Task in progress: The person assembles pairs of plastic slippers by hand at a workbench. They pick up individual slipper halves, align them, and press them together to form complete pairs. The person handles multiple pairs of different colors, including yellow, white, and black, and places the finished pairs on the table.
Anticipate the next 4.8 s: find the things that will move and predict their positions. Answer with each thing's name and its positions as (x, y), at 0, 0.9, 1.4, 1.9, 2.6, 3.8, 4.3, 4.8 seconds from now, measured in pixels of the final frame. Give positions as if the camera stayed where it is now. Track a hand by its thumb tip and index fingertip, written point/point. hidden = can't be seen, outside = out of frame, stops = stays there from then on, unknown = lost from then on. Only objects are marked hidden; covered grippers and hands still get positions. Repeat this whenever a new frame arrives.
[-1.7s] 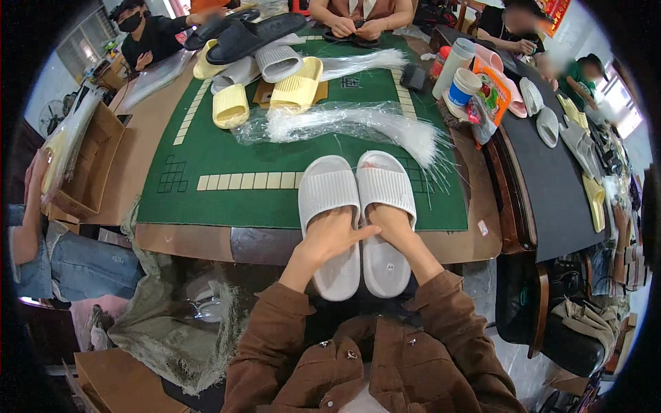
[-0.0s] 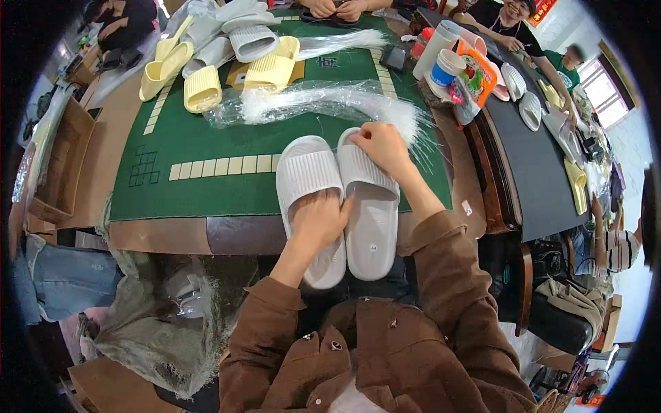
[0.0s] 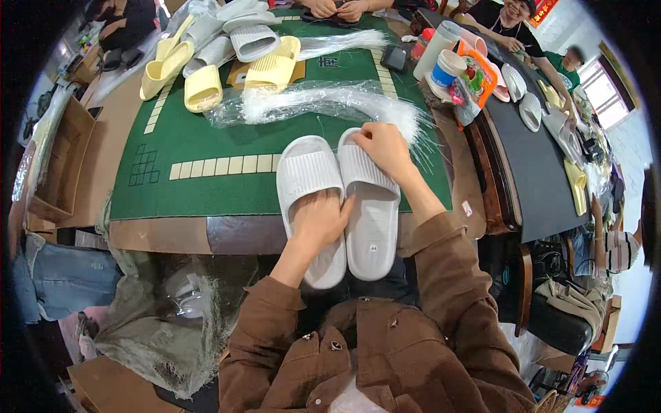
light gray slipper, left foot: (312, 210) (314, 209) (308, 209) (307, 212) (306, 210) (117, 197) stops
light gray slipper, right foot: (370, 204) (370, 206) (370, 206) (370, 206) (368, 208) (134, 186) stops
light gray slipper, left foot: (513, 82) (513, 82) (513, 82) (513, 82) (513, 82) (513, 82) (528, 107) (462, 223)
light gray slipper, right foot: (530, 112) (530, 112) (530, 112) (530, 112) (530, 112) (530, 112) (546, 134) (462, 175)
thin clear plastic threading strand: hidden hidden (347, 136) (363, 127) hidden hidden hidden hidden
left hand: (352, 198)/(330, 193) (353, 199)/(328, 194) (348, 206)/(330, 204) (347, 217)/(328, 212) (342, 219)/(319, 203) (145, 199)/(126, 190) (203, 195)/(192, 179) (289, 217)/(286, 190)
right hand: (352, 133)/(362, 136) (343, 109)/(334, 114) (366, 123)/(363, 115) (390, 117)/(390, 112) (601, 228)/(602, 223) (519, 117)/(522, 103) (542, 155)/(543, 158) (448, 146)/(426, 145)

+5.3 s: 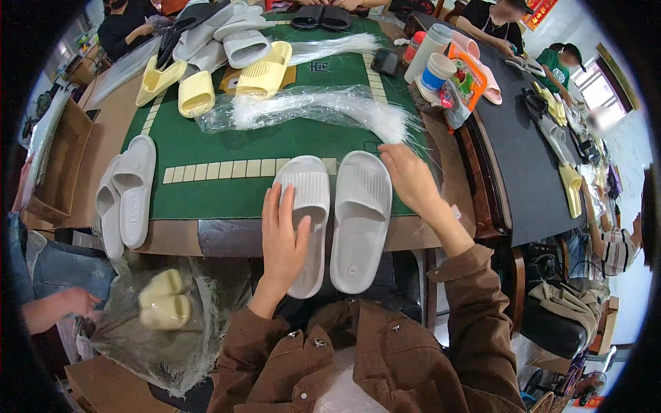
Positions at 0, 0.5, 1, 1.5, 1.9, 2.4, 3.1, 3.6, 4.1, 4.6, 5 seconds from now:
light gray slipper, left foot: (304, 225) (316, 219) (317, 219) stops
thin clear plastic threading strand: hidden hidden hidden (324, 141) (333, 146) (335, 144) (327, 147) (333, 146) (339, 146) (346, 145) (348, 145)
left hand: (306, 219)/(288, 186) (321, 211)/(300, 179) (310, 167)/(317, 136) (324, 143)/(323, 139) (321, 150)/(321, 151) (322, 150)/(321, 149) (324, 151)/(324, 151) (320, 153)/(322, 152) (319, 153)/(322, 155) stops
right hand: (384, 157)/(383, 150) (348, 158)/(354, 156) (344, 154)/(346, 154) (331, 138)/(333, 132) (342, 138)/(341, 138) (344, 137)/(343, 139) (330, 145)/(334, 146) (347, 141)/(349, 132) (343, 144)/(341, 137) (357, 137)/(352, 135) (433, 152)/(431, 122)

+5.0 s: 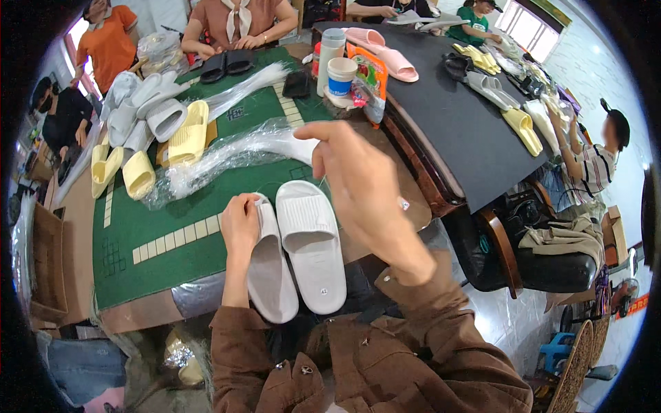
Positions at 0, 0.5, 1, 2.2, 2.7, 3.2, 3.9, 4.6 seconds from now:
light gray slipper, left foot: (268, 258) (259, 224) (267, 257) (202, 255) (98, 271) (96, 285) stops
light gray slipper, right foot: (312, 246) (312, 246) (312, 246) (251, 252) (114, 261) stops
light gray slipper, left foot: (490, 91) (490, 91) (490, 91) (490, 91) (490, 91) (490, 91) (478, 92) (288, 214)
light gray slipper, right foot: (500, 89) (500, 89) (500, 89) (500, 89) (500, 89) (500, 89) (500, 95) (360, 186)
thin clear plastic threading strand: (275, 179) (278, 178) (282, 176) (439, 148) (448, 147) (451, 138) (458, 154) hidden
left hand: (250, 199)/(255, 196) (249, 202)/(252, 196) (250, 195)/(254, 191) (232, 276)/(225, 253) (104, 278)/(99, 267) (195, 252)/(187, 232) (216, 255)/(205, 237) (229, 251)/(224, 231)
right hand: (321, 165)/(305, 139) (291, 322)/(246, 312) (436, 224)/(393, 197) (495, 164)/(493, 156) (493, 169)/(489, 163) (503, 129)/(500, 125) (476, 102)/(482, 101) (301, 235)/(308, 232)

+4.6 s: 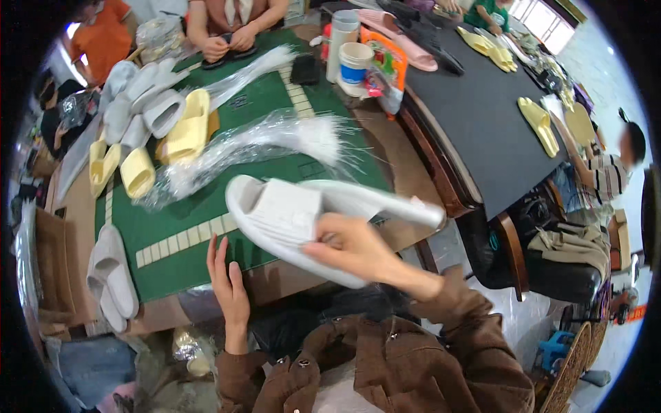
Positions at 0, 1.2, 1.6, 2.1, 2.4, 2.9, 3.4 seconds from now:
light gray slipper, left foot: (294, 231) (268, 256) (254, 268) stops
light gray slipper, right foot: (374, 201) (307, 231) (289, 264) (289, 264) (305, 234) (309, 240) (309, 240)
thin clear plastic threading strand: hidden hidden (311, 334) (336, 242) (308, 224) (276, 204) (255, 190)
left hand: (233, 261)/(226, 239) (244, 258)/(235, 221) (256, 263)/(244, 223) (254, 299)/(254, 285) (301, 273)/(308, 261) (255, 202)/(251, 198) (248, 195)/(245, 195)
right hand: (309, 250)/(316, 244) (333, 213)/(337, 204) (257, 218)/(229, 215) (318, 158)/(297, 152) (284, 186)/(283, 185) (258, 186)/(258, 186) (266, 182)/(267, 179)

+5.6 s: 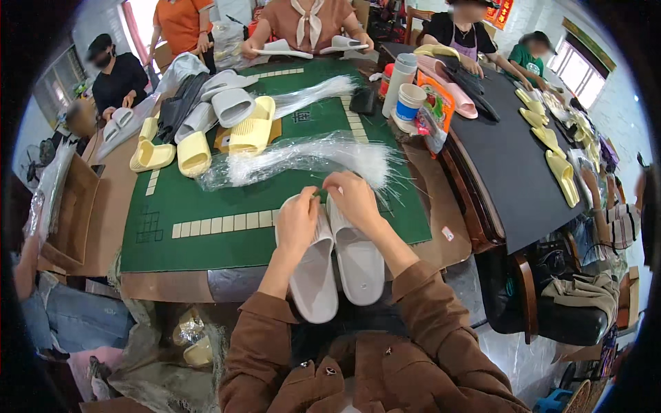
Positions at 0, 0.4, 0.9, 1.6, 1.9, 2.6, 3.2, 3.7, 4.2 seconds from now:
light gray slipper, left foot: (310, 259) (305, 266) (301, 266) (299, 264) (295, 266) (303, 253) (151, 262) (115, 259) (117, 261)
light gray slipper, right foot: (357, 248) (356, 251) (353, 249) (355, 243) (355, 244) (355, 242) (181, 245) (131, 255) (131, 253)
thin clear plastic threading strand: (320, 190) (321, 196) (321, 190) (336, 187) (341, 188) hidden hidden (549, 223) (535, 187)
left hand: (314, 199)/(314, 194) (317, 200)/(315, 199) (316, 194)/(313, 193) (316, 193)/(313, 194) (319, 201)/(318, 199) (356, 278)/(345, 248) (171, 258)/(165, 246) (132, 252)/(124, 243) (331, 254)/(337, 233)
right hand: (333, 186)/(330, 183) (328, 194)/(326, 190) (332, 188)/(331, 186) (353, 183)/(352, 181) (361, 183)/(358, 182) (464, 201)/(458, 185) (535, 237)/(527, 222) (545, 232)/(538, 223) (538, 195)/(537, 192)

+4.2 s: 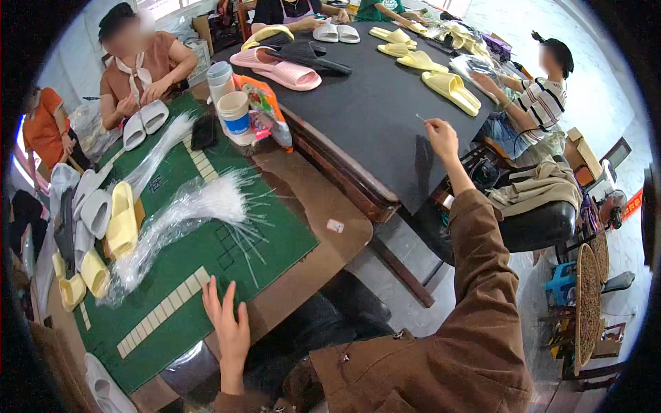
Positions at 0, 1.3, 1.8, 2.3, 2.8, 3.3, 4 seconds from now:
yellow slipper, left foot: (450, 93) (430, 111) (231, 255) (224, 307) (227, 336) (205, 341) (200, 331)
yellow slipper, right foot: (460, 89) (440, 86) (284, 180) (284, 238) (309, 285) (239, 302) (234, 297)
thin clear plastic threading strand: (421, 118) hidden hidden hidden (281, 314) (296, 344) (227, 300)
left hand: (236, 306)/(229, 285) (245, 316)/(236, 296) (220, 318)/(198, 296) (235, 313)/(204, 288) (218, 342)/(206, 310) (193, 347)/(177, 319) (242, 335)/(240, 314)
right hand: (429, 124)/(427, 121) (439, 118)/(444, 118) (254, 291)/(262, 282) (306, 212)/(296, 196) (335, 266)/(313, 235) (255, 282)/(228, 252) (235, 292)/(223, 274)

